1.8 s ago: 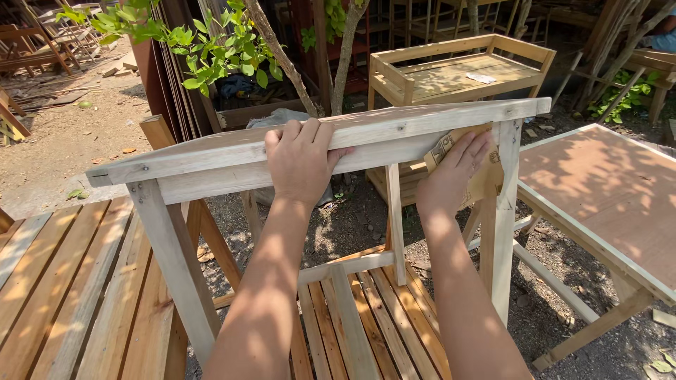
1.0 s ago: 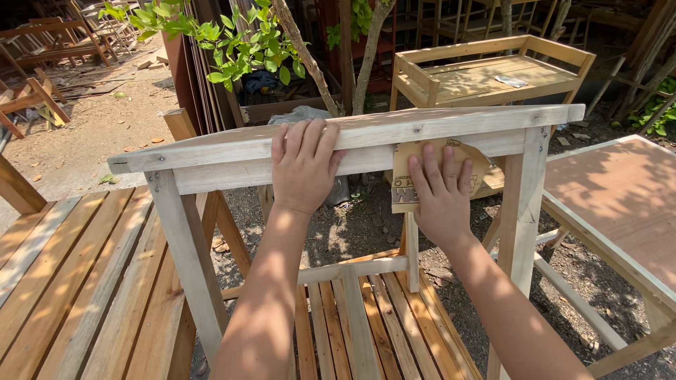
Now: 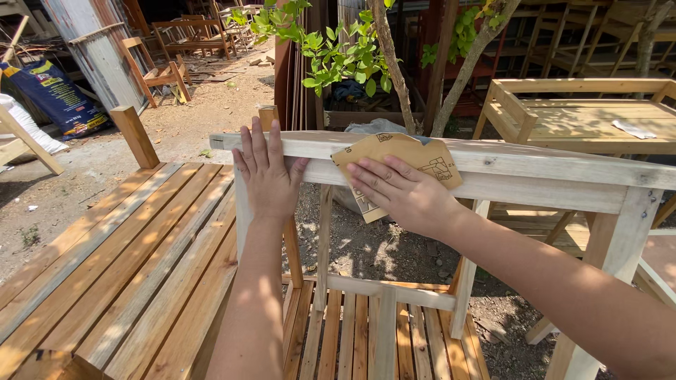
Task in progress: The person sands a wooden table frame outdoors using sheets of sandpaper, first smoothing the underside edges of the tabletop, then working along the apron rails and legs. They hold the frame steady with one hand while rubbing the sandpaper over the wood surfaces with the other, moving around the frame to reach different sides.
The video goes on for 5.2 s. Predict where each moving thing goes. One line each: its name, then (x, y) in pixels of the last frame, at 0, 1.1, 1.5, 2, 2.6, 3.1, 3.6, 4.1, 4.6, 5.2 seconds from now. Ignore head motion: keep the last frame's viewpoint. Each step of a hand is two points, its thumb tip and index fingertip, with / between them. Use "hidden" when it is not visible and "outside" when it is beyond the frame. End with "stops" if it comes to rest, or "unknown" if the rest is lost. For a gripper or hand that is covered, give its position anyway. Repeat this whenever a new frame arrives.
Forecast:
folded sandpaper sheet: (397, 172) (298, 176) (288, 166) (290, 166) (267, 164) (258, 166) (284, 169) (304, 170) (306, 171) (315, 171)
left hand: (309, 156)/(276, 119) (233, 161)/(249, 178) (235, 158)/(248, 173) (235, 156)/(251, 174) (222, 167)/(246, 181) (216, 171)/(243, 182) (221, 172)/(240, 183) (219, 170)/(241, 184) (221, 171)/(241, 183) (221, 172)/(244, 188)
right hand: (390, 196)/(356, 175) (304, 187)/(274, 168) (296, 182)/(257, 170) (295, 179)/(259, 163) (269, 177)/(240, 161) (253, 175)/(217, 171) (291, 181)/(252, 170) (312, 187)/(274, 175) (318, 190)/(286, 180) (314, 191)/(275, 175)

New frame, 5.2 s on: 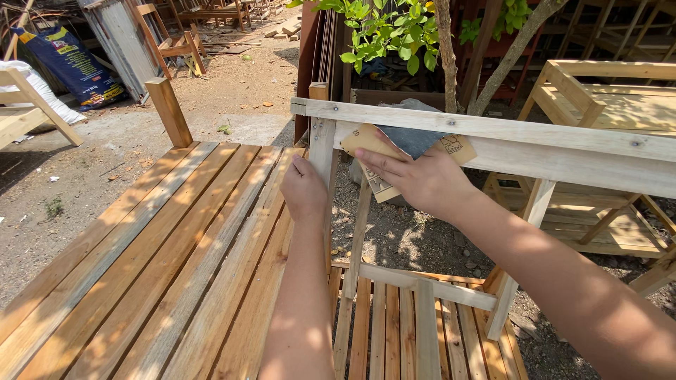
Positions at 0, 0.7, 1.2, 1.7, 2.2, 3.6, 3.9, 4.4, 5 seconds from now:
folded sandpaper sheet: (407, 156) (475, 164) (436, 159) (394, 149) (389, 145) (350, 131) (496, 154) (367, 133) (386, 134)
left hand: (295, 153)/(314, 172) (298, 152)/(315, 167) (323, 131)/(305, 120) (325, 130)/(313, 133) (325, 128)/(316, 137) (324, 140)/(321, 151) (310, 136)/(327, 155) stops
right hand: (402, 178)/(360, 159) (475, 178)/(421, 169) (442, 175)/(394, 164) (400, 164)/(357, 148) (384, 158)/(345, 142) (357, 151)/(324, 136) (513, 168)/(454, 146) (378, 155)/(339, 134) (373, 144)/(339, 129)

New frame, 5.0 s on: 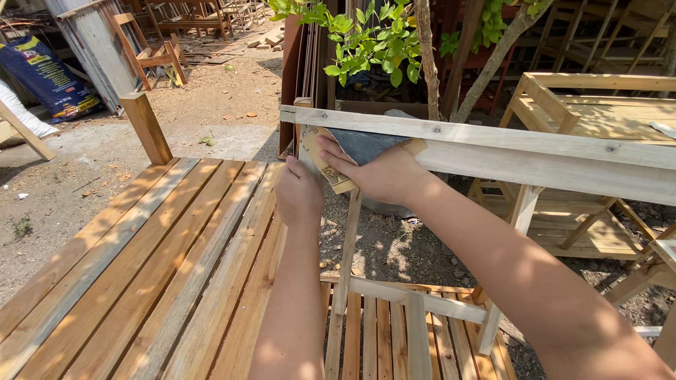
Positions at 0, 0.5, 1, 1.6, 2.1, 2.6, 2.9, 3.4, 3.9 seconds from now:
folded sandpaper sheet: (361, 155) (500, 177) (364, 153) (353, 150) (504, 180) (387, 158) (531, 177) (411, 160) (438, 161)
right hand: (350, 165)/(315, 151) (511, 181)/(461, 158) (366, 166)/(328, 155) (356, 166)/(317, 150) (518, 189)/(464, 167) (383, 172)/(346, 158) (553, 195)/(481, 181) (410, 169)/(368, 161) (436, 165)/(382, 158)

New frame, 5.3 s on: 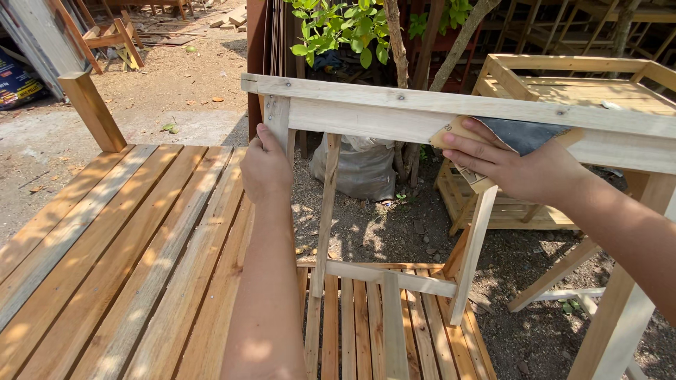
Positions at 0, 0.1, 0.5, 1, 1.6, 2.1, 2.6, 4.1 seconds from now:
folded sandpaper sheet: (503, 148) (455, 142) (390, 136) (405, 137) (501, 147) (381, 131) (410, 136) (485, 112)
left hand: (261, 124)/(270, 140) (262, 124)/(272, 144) (262, 124)/(276, 147) (263, 124)/(274, 144) (264, 123)/(275, 145) (265, 124)/(274, 143) (266, 126)/(279, 146) (286, 100)/(245, 97)
right hand: (503, 152)/(447, 148) (459, 153)/(404, 144) (394, 144)/(350, 140) (410, 150)/(361, 141) (507, 153)/(443, 145) (394, 145)/(350, 131) (415, 141)/(369, 128) (465, 146)/(421, 117)

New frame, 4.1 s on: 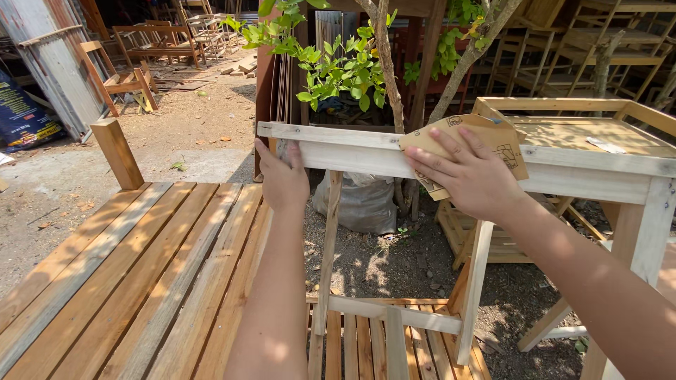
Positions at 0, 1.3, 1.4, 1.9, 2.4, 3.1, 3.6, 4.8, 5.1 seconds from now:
folded sandpaper sheet: (465, 154) (323, 130) (333, 131) (377, 134) (434, 142) (372, 147) (328, 140) (375, 143) (297, 134)
left hand: (292, 144)/(257, 142) (300, 162)/(280, 160) (302, 160)/(281, 161) (309, 170)/(280, 159) stops
right hand: (451, 183)/(410, 158) (308, 158)/(283, 136) (320, 158)/(290, 137) (363, 159)/(333, 135) (413, 167)/(386, 138) (362, 155)/(347, 140) (319, 137)/(317, 144) (377, 133)/(364, 141) (294, 130)/(286, 137)

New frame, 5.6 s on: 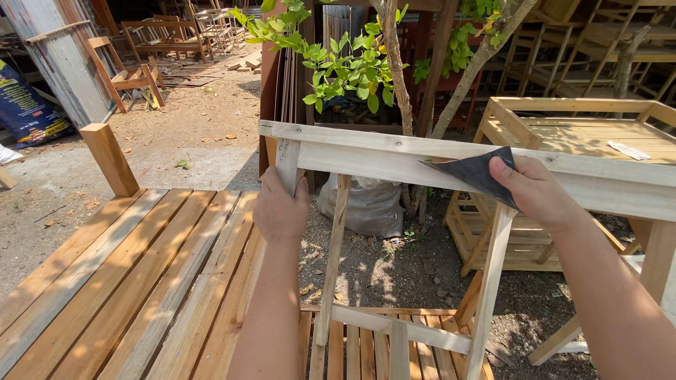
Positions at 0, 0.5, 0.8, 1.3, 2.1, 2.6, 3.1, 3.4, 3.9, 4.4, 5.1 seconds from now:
folded sandpaper sheet: (481, 175) (428, 169) (448, 186) (483, 190) (603, 172) (544, 159) (501, 161) outside (559, 156) (556, 163) (618, 173)
left hand: (303, 181)/(272, 169) (305, 183)/(270, 157) (363, 178)/(362, 124) (369, 162)/(371, 121) (382, 181)/(376, 128) (377, 163)/(382, 128) (376, 164)/(380, 130) (384, 152)/(381, 129) (385, 140)/(384, 128) (379, 150)/(389, 133) (380, 149)/(391, 134)
right hand: (498, 161)/(476, 166) (420, 194)/(404, 172) (430, 202)/(392, 180) (461, 207)/(433, 177) (533, 193)/(569, 150) (489, 164)/(511, 124) (450, 163)/(460, 127) (663, 146)/outside (485, 159)/(509, 108) (482, 159)/(516, 113) (538, 170)/(585, 125)

